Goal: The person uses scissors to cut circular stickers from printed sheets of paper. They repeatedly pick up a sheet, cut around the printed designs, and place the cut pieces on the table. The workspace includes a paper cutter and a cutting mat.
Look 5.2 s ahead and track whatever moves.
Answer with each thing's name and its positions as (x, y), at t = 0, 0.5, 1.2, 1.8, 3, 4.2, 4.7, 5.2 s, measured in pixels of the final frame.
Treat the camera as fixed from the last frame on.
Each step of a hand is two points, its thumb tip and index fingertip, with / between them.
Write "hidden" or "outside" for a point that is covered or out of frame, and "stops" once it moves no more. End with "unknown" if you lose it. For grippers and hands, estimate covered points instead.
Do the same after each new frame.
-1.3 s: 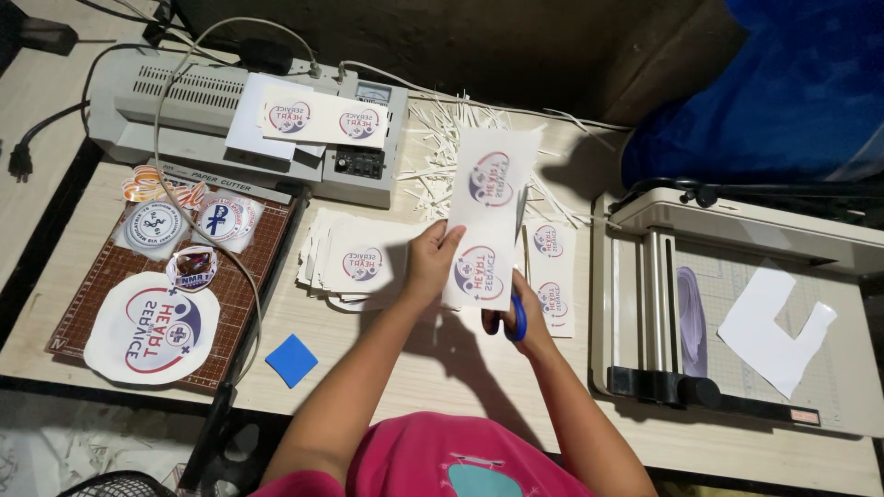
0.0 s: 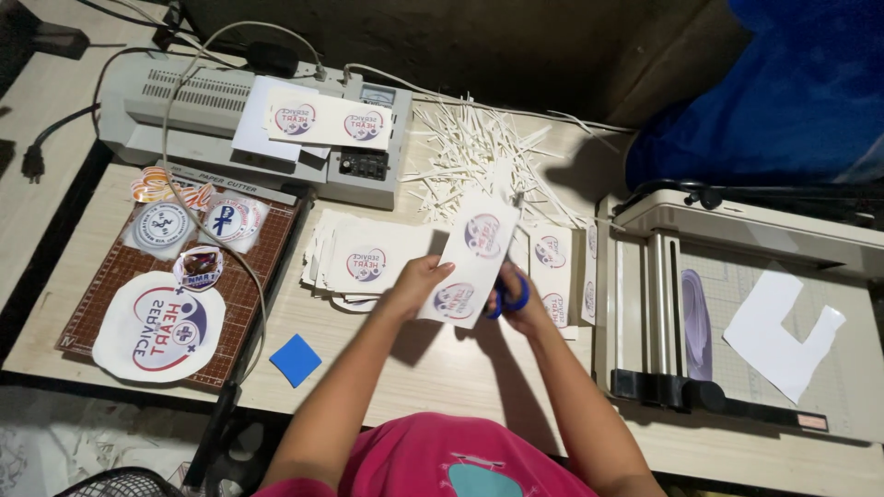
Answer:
blue-handled scissors: (507, 280) (567, 229) (495, 299) (493, 285) (502, 278) (493, 316) (485, 311) (491, 303)
paper strip with two Heart Service logos: (470, 260) (455, 237) (414, 222) (422, 227) (438, 234) (443, 206) (445, 207) (464, 215)
left hand: (454, 266)/(460, 270) (446, 268)/(462, 268) (439, 227)/(444, 237) (445, 230)/(444, 262) (459, 251)/(459, 274) (429, 218)/(435, 218) (434, 222)/(436, 227) (450, 232)/(452, 237)
right hand: (499, 262)/(487, 263) (529, 240)/(548, 220) (489, 342)/(478, 287) (479, 315)/(477, 288) (489, 295)/(488, 280) (488, 354)/(473, 306) (473, 344)/(468, 314) (486, 338)/(471, 303)

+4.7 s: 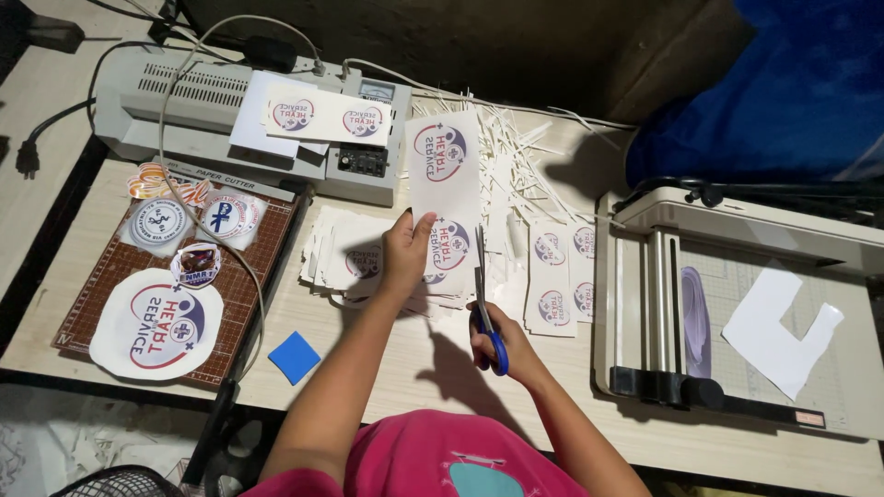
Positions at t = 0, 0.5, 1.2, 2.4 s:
blue-handled scissors: (483, 306) (490, 298) (505, 297) (517, 303)
paper strip with two Heart Service logos: (443, 202) (462, 210) (478, 229) (491, 252)
left hand: (433, 217)/(435, 222) (448, 227)/(451, 232) (463, 244)/(471, 245) (478, 267)/(484, 271)
right hand: (472, 339)/(466, 310) (485, 333)/(470, 298) (482, 304)/(483, 290) (495, 291)/(498, 267)

